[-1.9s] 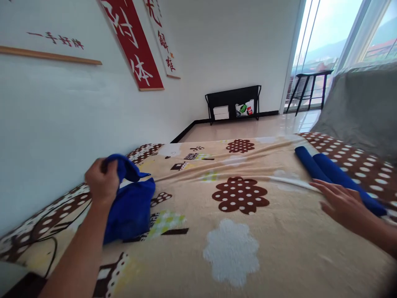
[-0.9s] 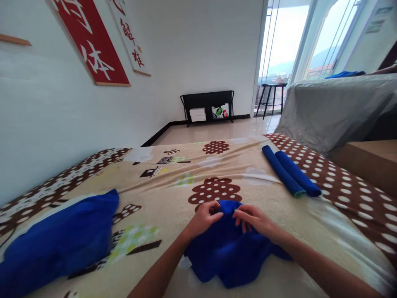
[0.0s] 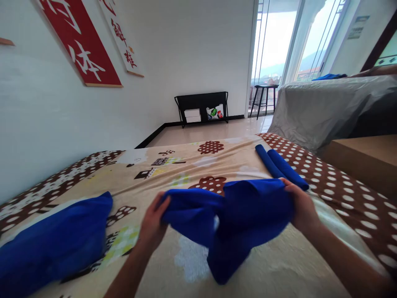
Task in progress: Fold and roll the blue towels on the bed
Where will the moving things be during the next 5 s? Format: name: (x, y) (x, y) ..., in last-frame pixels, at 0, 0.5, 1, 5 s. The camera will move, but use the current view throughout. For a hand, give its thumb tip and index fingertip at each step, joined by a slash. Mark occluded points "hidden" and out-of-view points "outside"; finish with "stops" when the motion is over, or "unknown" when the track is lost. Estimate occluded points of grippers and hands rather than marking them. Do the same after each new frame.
blue towel: (230, 219) (232, 255) (232, 247) (205, 235)
left hand: (172, 199)/(171, 194) (130, 253)/(130, 243) (160, 233)/(163, 228) (148, 265)/(147, 240)

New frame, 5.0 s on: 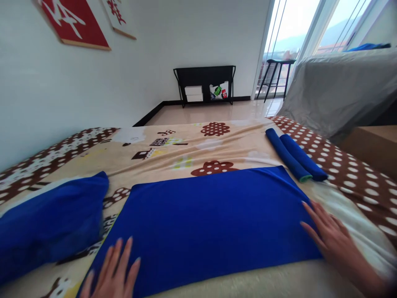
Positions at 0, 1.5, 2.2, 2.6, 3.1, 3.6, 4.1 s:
blue towel: (211, 223) (214, 219) (213, 221) (214, 223) (214, 223) (215, 221) (220, 211)
left hand: (149, 251)/(147, 226) (148, 194)/(145, 183) (147, 191)/(145, 182) (153, 204)/(148, 188) (141, 263)/(134, 232) (217, 173)/(214, 167) (202, 147)/(203, 148)
right hand: (303, 229)/(300, 205) (270, 175)/(271, 167) (272, 175)/(271, 165) (276, 188)/(276, 173) (325, 249)/(323, 224) (234, 274)/(222, 264) (285, 268)/(269, 258)

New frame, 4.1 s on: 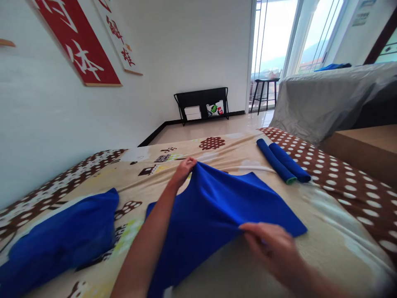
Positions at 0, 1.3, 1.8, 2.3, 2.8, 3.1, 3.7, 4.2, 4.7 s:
blue towel: (214, 211) (215, 183) (218, 214) (220, 217) (221, 219) (220, 218) (221, 219) (221, 222) (221, 215)
left hand: (198, 160)/(199, 161) (161, 208)/(155, 204) (180, 253)/(176, 247) unknown
right hand: (252, 238)/(243, 234) (269, 188)/(265, 179) (272, 236)/(268, 225) (283, 247)/(277, 233) (280, 243)/(274, 233) (243, 255)/(236, 229) (250, 239)/(243, 217) (230, 191)/(226, 184) (236, 172)/(238, 171)

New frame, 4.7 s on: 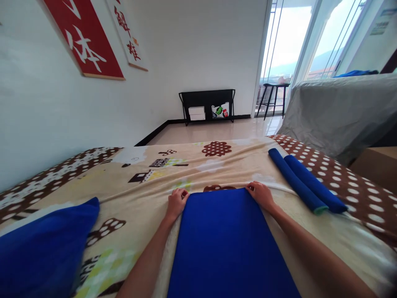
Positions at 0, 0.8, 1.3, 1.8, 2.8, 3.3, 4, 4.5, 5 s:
blue towel: (225, 244) (228, 253) (226, 261) (228, 263) (232, 275) stops
left hand: (190, 194)/(187, 190) (201, 206)/(200, 195) outside unknown
right hand: (245, 189)/(248, 187) (243, 201)/(242, 189) outside/(252, 289) outside outside outside outside outside outside

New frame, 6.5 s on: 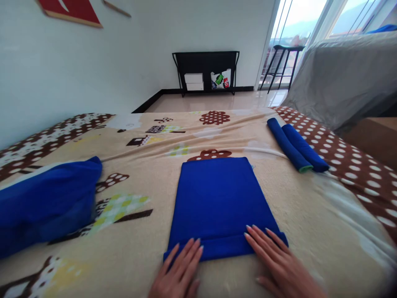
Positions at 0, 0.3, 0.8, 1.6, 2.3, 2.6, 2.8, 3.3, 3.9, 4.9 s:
blue towel: (220, 207) (221, 209) (220, 215) (220, 213) (219, 213) (218, 211) (218, 212) (218, 213) (219, 216) (217, 212)
left hand: (196, 275)/(205, 252) (167, 270)/(180, 255) (156, 270)/(170, 263) (188, 276)/(200, 258) (197, 251)/(198, 227) (204, 251)/(212, 229) (198, 238)/(199, 216) (168, 268)/(181, 252) (171, 252)/(181, 239) (201, 241)/(205, 218)
right hand: (253, 277)/(245, 239) (283, 255)/(270, 238) (287, 250)/(276, 243) (273, 265)/(263, 244) (252, 247)/(248, 220) (246, 246)/(239, 222) (249, 229)/(245, 209) (281, 251)/(269, 239) (273, 237)/(262, 226) (241, 240)/(235, 213)

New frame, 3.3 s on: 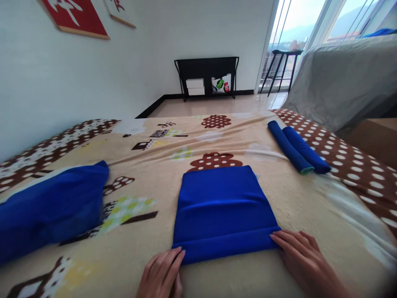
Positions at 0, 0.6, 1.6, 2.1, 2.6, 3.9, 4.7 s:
left hand: (174, 268)/(186, 253) (177, 253)/(186, 240) (205, 242)/(209, 219) (210, 233)/(216, 211) (209, 213)/(216, 196) (187, 250)/(203, 225) (191, 234)/(193, 213)
right hand: (285, 252)/(272, 240) (276, 238)/(265, 227) (245, 241)/(238, 214) (235, 232)/(225, 209) (228, 215)/(220, 196) (266, 241)/(245, 224) (255, 227)/(253, 206)

